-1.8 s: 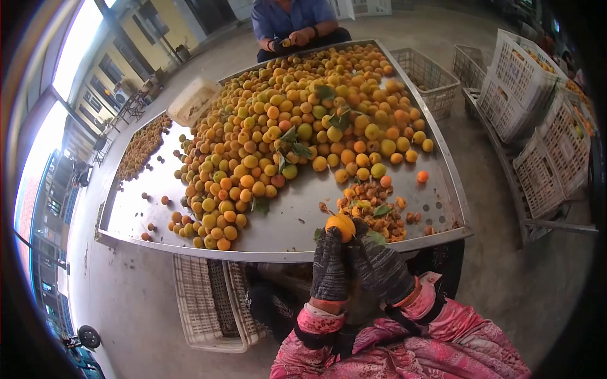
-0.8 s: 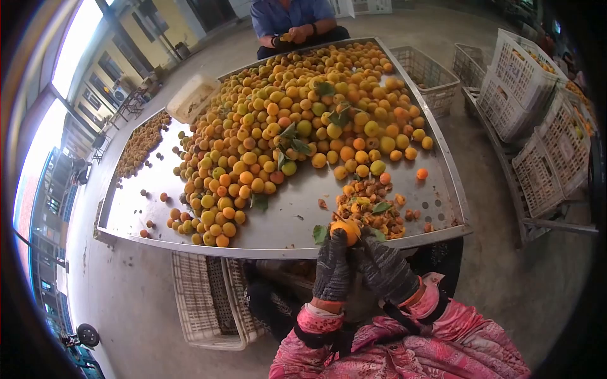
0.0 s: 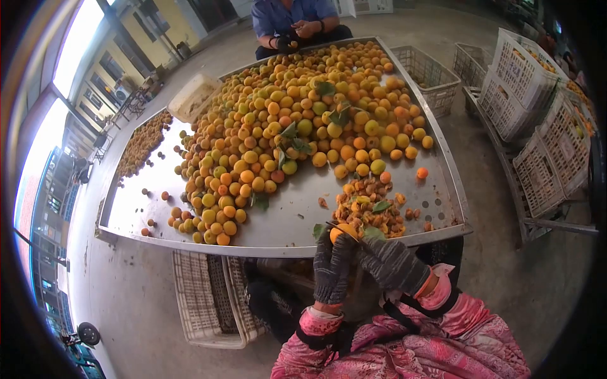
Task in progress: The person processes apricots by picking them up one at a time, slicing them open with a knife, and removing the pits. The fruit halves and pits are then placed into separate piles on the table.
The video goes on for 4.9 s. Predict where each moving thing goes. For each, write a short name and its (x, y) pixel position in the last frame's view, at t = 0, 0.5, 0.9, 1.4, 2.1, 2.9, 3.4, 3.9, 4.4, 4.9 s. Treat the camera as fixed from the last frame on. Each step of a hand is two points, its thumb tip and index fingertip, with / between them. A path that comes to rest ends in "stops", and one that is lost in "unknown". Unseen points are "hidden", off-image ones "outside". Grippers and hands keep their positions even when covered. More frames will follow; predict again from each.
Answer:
curved knife: (347, 233) (350, 237) (372, 249) (342, 245) (337, 255) (431, 210) (398, 201) (406, 227) (368, 244) (347, 228)
orange apricot: (343, 234) (343, 238) (320, 245) (346, 264) (286, 267) (350, 265) (363, 271) (351, 264) (328, 260) (321, 270)
left hand: (343, 236)/(344, 226) (347, 238)/(346, 231) (315, 243)/(324, 240) (335, 259)/(345, 254) (267, 267)/(290, 254) (328, 253)/(348, 250) (352, 257)/(361, 252) (349, 255)/(357, 249) (308, 252)/(330, 247) (306, 265)/(318, 257)
right hand: (366, 266)/(355, 250) (366, 279)/(352, 257) (373, 272)/(371, 256) (343, 283)/(345, 244) (329, 278)/(329, 259) (393, 217)/(389, 208) (366, 230)/(362, 212) (360, 249)/(360, 230) (359, 265)/(354, 255) (341, 249)/(348, 240)

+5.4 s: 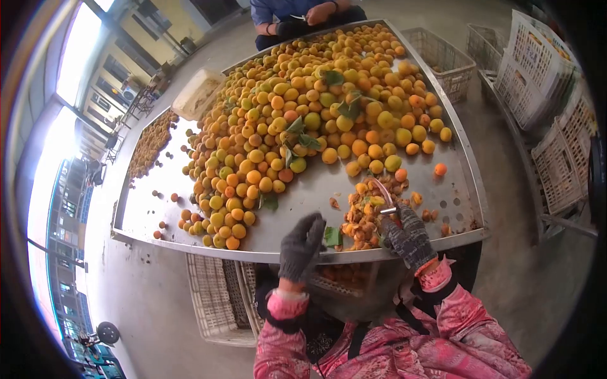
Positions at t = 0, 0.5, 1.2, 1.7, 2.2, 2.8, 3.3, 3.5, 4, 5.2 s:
curved knife: (386, 199) (392, 205) (361, 222) (354, 237) (357, 245) (359, 243) (360, 236) (357, 249) (362, 240) (357, 245)
yellow-orange apricot: (329, 155) (330, 155) (344, 226) (344, 241) (348, 250) (353, 252) (358, 250) (352, 261) (356, 251) (356, 256)
left hand: (319, 224)/(317, 218) (337, 154)/(321, 152) (324, 235)/(338, 210) (346, 252)/(342, 228) (334, 258)/(343, 233) (341, 255)/(349, 236) (351, 254)/(348, 235) (355, 271)/(354, 241) (347, 257)/(349, 238) (356, 264)/(357, 244)
right hand: (386, 222)/(393, 207) (388, 237)/(389, 224) (375, 263)/(366, 250) (364, 276)/(360, 260) (380, 282)/(367, 265) (375, 284)/(367, 261) (377, 282)/(370, 264) (382, 290)/(369, 272) (378, 287)/(369, 267) (381, 291)/(370, 276)

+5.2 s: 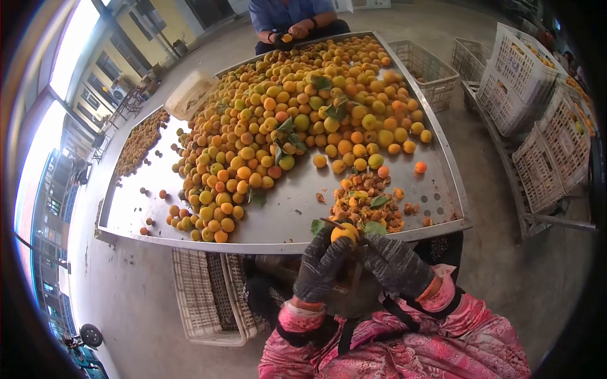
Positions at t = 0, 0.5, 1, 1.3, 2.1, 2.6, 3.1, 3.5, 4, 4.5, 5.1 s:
curved knife: (344, 227) (344, 226) (353, 244) (355, 244) (359, 238) (347, 232) (341, 227) (347, 233) (348, 230) (349, 230) (345, 221)
left hand: (345, 241)/(344, 225) (343, 238)/(345, 226) (332, 242)/(337, 225) (342, 252)/(333, 230) (353, 255)/(341, 232) (334, 243)/(340, 228) (336, 242)/(334, 226) (343, 251)/(342, 233) (346, 248)/(344, 231) (347, 251)/(340, 230) (354, 255)/(344, 229)
right hand: (369, 271)/(358, 256) (366, 268)/(357, 253) (363, 277)/(353, 255) (375, 287)/(358, 267) (370, 265)/(357, 249) (359, 272)/(352, 249) (361, 273)/(347, 255) (366, 273)/(354, 255) (367, 269)/(353, 254) (373, 271)/(359, 249) (370, 265)/(359, 250)

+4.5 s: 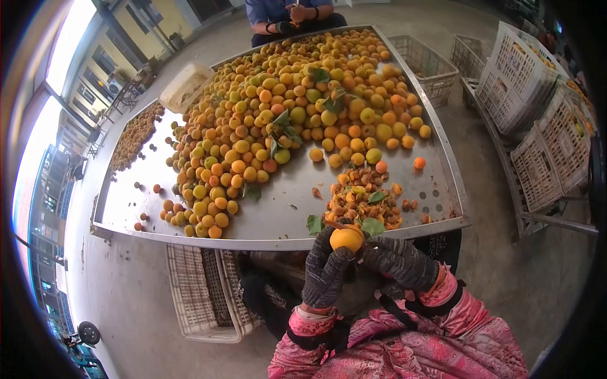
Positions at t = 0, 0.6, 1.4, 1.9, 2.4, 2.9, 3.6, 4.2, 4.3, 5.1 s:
curved knife: (347, 227) (342, 218) (346, 230) (344, 230) (378, 227) (350, 238) (354, 247) (331, 238) (329, 245) (322, 257)
yellow-orange apricot: (346, 239) (346, 230) (344, 238) (342, 238) (350, 256) (350, 263) (316, 259) (296, 264) (300, 264) (317, 258)
left hand: (344, 250)/(337, 227) (351, 253)/(342, 226) (356, 240)/(349, 232) (352, 237)/(350, 232) (343, 251)/(357, 249) (340, 258)/(351, 252) (296, 255)/(309, 247) (278, 264)/(296, 246) (284, 267)/(299, 247) (309, 267)/(310, 248)
right hand: (372, 270)/(358, 248) (368, 264)/(357, 248) (366, 263)/(355, 243) (362, 268)/(354, 249) (369, 272)/(364, 243) (349, 279)/(353, 241) (333, 277)/(338, 257) (331, 262)/(329, 247) (334, 265)/(333, 249) (339, 283)/(339, 263)

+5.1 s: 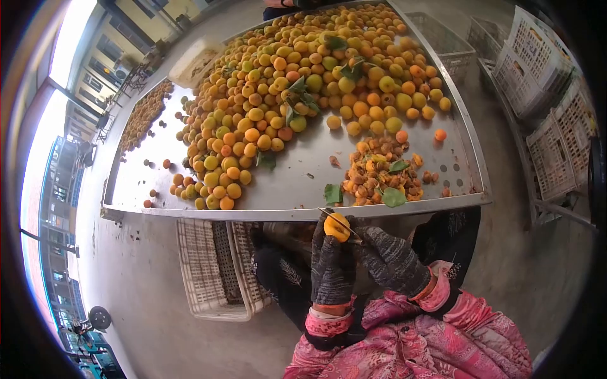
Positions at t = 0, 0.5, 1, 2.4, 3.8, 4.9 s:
curved knife: (343, 226) (346, 233) (349, 238) (355, 235) (369, 248) (371, 236)
yellow-orange apricot: (337, 227) (341, 231) (341, 231) (353, 236) (340, 237) (351, 231)
left hand: (329, 237)/(329, 216) (337, 241)/(330, 219) (346, 243)/(334, 223) (366, 247)/(344, 229) (348, 248)/(327, 226) (343, 238)/(348, 224)
right hand: (360, 255)/(361, 233) (364, 258)/(363, 238) (370, 262)/(369, 244) (373, 267)/(379, 243) (395, 273)/(393, 250) (379, 263)/(381, 242)

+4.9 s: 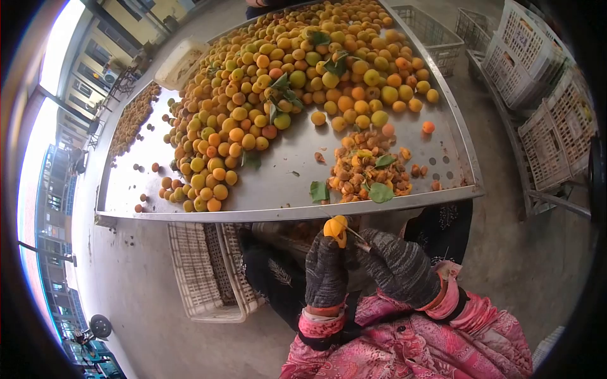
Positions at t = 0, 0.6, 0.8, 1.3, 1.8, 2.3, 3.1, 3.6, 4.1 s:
curved knife: (356, 235) (346, 224) (346, 226) (338, 240) (336, 232) (331, 230) (315, 240) (338, 225) (363, 211)
yellow-orange apricot: (336, 229) (345, 239) (343, 239) (336, 235) (339, 236) (334, 236) (326, 247) (320, 255) (327, 251)
left hand: (328, 237)/(334, 222) (348, 251)/(339, 227) (341, 247)/(338, 228) (335, 242)/(333, 231) (344, 244)/(337, 230) (340, 241)/(334, 231) (336, 248)/(326, 245) (316, 255)/(327, 240) (309, 248)/(327, 232)
right hand: (366, 262)/(366, 240) (367, 258)/(367, 237) (368, 260)/(367, 235) (366, 271)/(363, 245) (361, 266)/(357, 237) (348, 259)/(349, 237) (336, 273)/(337, 245) (345, 249)/(339, 241) (361, 237)/(361, 226)

